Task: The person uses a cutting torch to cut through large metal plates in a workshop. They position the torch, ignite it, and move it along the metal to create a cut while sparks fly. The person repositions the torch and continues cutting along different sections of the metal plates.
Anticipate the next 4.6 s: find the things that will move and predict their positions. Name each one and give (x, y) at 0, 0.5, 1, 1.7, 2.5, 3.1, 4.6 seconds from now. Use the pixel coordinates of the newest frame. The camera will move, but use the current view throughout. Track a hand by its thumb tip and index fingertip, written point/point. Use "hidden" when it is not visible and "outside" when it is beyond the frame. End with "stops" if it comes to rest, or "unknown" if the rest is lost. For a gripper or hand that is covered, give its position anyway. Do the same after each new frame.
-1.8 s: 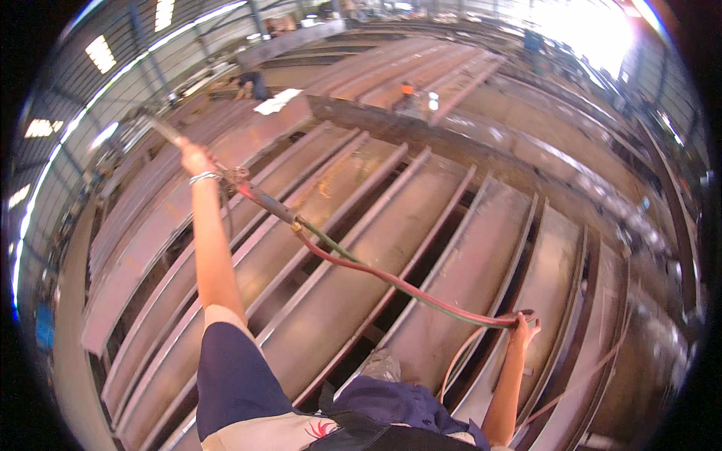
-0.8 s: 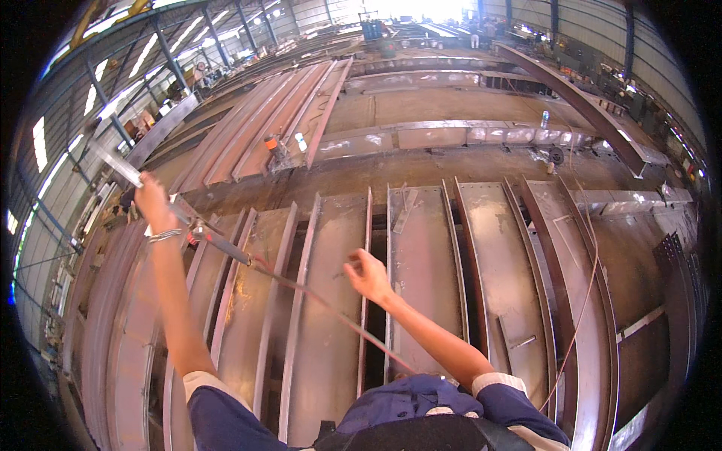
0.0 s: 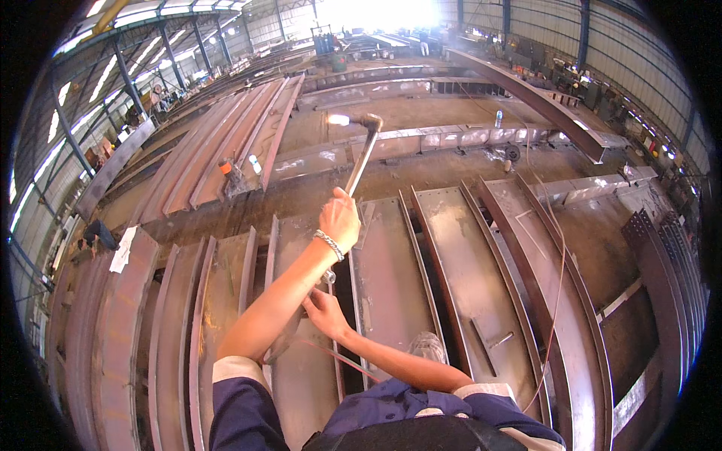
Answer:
gas cutting torch: (342, 220) (378, 239) (378, 221) (327, 207) (332, 227) (338, 218) (331, 217)
red and green gas hose: (333, 354) (342, 308) (324, 278) (310, 249) (311, 238) (326, 217) (313, 224)
flat metal strip: (367, 223) (367, 223) (367, 223) (367, 223) (367, 223) (367, 223) (453, 214)
left hand: (352, 201)/(341, 202) (345, 267)/(324, 258) (373, 252)/(345, 237) (325, 229)/(313, 226) (336, 232)/(321, 238) (345, 213)/(332, 218) (331, 225)/(321, 222)
right hand: (301, 293)/(302, 289) (358, 258)/(353, 271) (364, 238)/(368, 253) (347, 218)/(349, 227) (366, 233)/(369, 237) (363, 228)/(369, 234) (462, 211)/(467, 211)

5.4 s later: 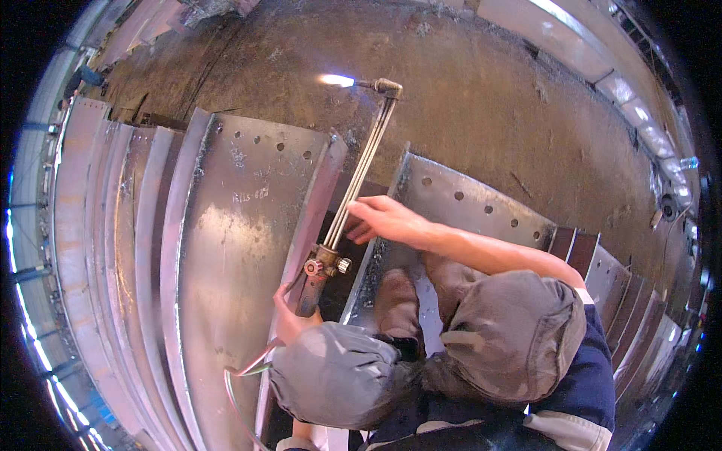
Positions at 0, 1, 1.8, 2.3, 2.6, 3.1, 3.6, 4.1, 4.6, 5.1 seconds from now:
gas cutting torch: (338, 228) (317, 182) (325, 208) (325, 223) (327, 226) stops
red and green gas hose: (230, 374) (240, 356) hidden hidden hidden hidden hidden (226, 339) (235, 341) (240, 340)
left hand: (312, 305)/(285, 287) (296, 271)/(270, 258) (286, 282)/(263, 263) (290, 297)/(271, 274) (288, 300)/(272, 277) (287, 296)/(273, 273) (299, 295)/(273, 273) (286, 290)/(269, 266) (302, 290)/(273, 270) (302, 293)/(277, 270)
right hand: (349, 203)/(346, 218) (328, 151)/(327, 170) (335, 187)/(325, 200) (332, 208)/(318, 216) (334, 213)/(322, 216) stops

